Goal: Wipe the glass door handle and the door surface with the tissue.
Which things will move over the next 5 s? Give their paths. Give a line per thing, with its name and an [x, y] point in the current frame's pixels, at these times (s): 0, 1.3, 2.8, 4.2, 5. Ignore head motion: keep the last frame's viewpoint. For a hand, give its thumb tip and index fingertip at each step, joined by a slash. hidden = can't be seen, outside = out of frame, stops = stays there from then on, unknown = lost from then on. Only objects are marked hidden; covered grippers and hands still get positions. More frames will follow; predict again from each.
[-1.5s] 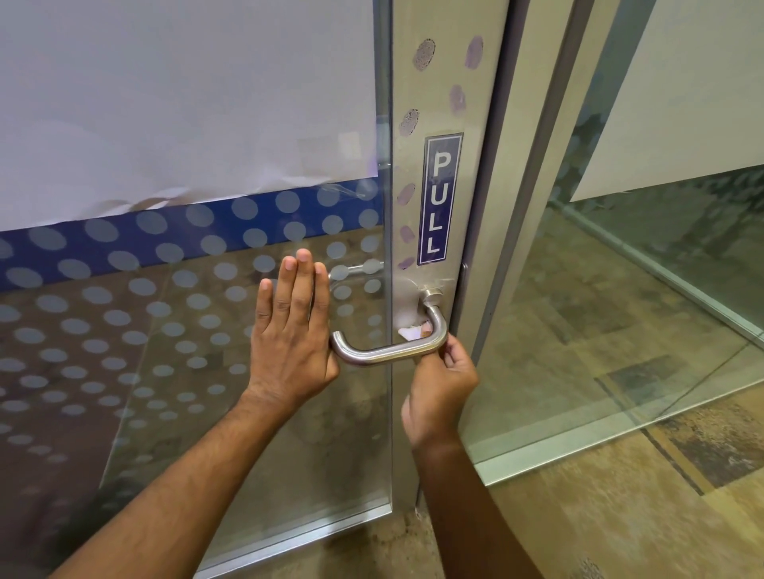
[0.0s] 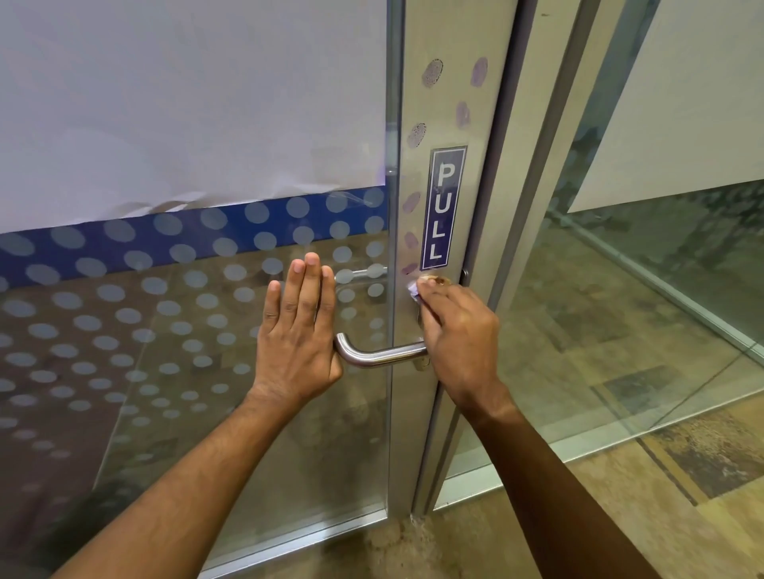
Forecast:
crumpled white tissue with purple stains: [414, 289] [424, 269] [409, 233] [409, 186] [462, 166]
left hand: [340, 324]/[325, 261] [337, 298]/[314, 241] [349, 262]/[295, 206] stops
right hand: [423, 304]/[421, 281] [430, 283]/[437, 259] [413, 255]/[422, 221] [418, 206]/[417, 172] [479, 185]/[471, 153]

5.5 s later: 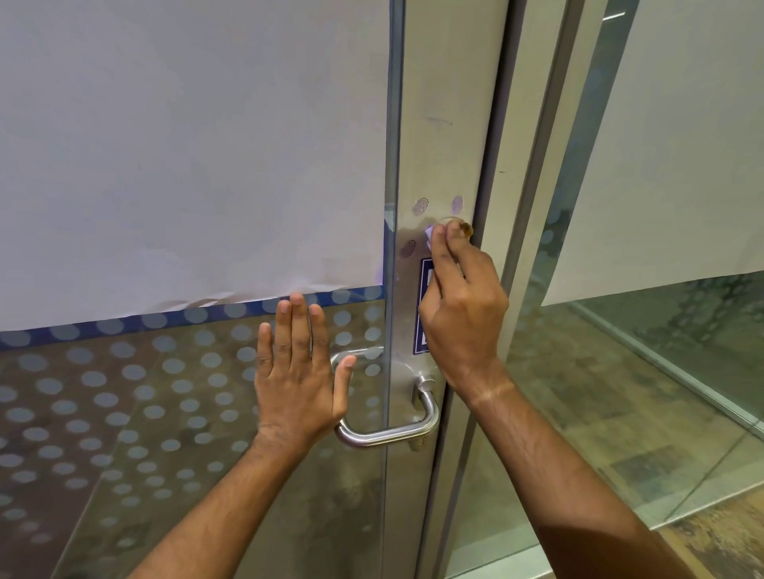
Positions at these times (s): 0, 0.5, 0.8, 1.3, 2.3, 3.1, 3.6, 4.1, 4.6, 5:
crumpled white tissue with purple stains: [442, 230] [457, 212] [448, 206] [436, 215] [423, 230] [437, 272] [422, 247] [421, 237] [400, 315] [412, 332]
right hand: [446, 259]/[444, 225] [470, 230]/[471, 198] [458, 222]/[458, 194] [455, 226]/[446, 197] [443, 244]/[434, 212] [438, 270]/[433, 244] [438, 236]/[439, 223] [425, 269]/[421, 237] [410, 337]/[398, 318] [423, 349]/[416, 324]

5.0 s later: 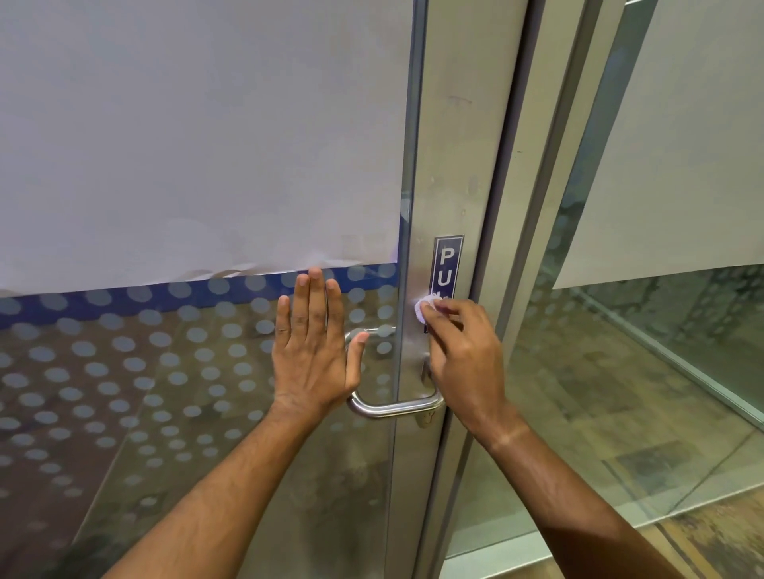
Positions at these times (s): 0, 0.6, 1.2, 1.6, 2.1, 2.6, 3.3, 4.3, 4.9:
crumpled white tissue with purple stains: [425, 309] [420, 331] [409, 341] [473, 338] [451, 352] [449, 378] [405, 380] [412, 391] [449, 371]
right hand: [435, 326]/[429, 302] [424, 347]/[422, 329] [412, 357]/[408, 340] [477, 347]/[478, 329] [454, 363]/[449, 346] [442, 402]/[448, 375] [388, 430]/[401, 381] [403, 445]/[399, 427] [435, 399]/[448, 373]

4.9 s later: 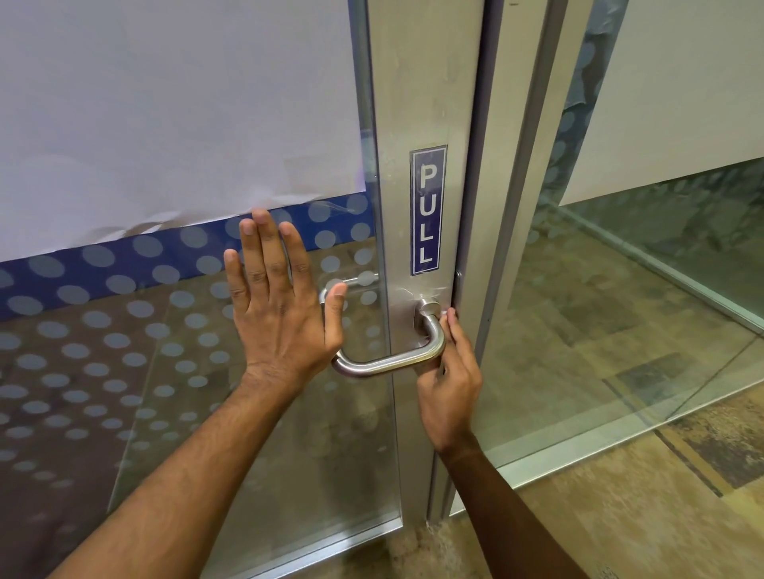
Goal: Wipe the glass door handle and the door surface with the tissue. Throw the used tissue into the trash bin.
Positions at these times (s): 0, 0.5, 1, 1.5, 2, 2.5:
crumpled white tissue with purple stains: [444, 315] [424, 342] [360, 397] [171, 508] outside outside
left hand: [336, 271]/[264, 219] [335, 274]/[266, 217] [284, 424]/[226, 369] outside outside outside
right hand: [432, 347]/[444, 317] [426, 365]/[423, 348] [368, 409]/[357, 387] [196, 517]/[166, 506] outside outside

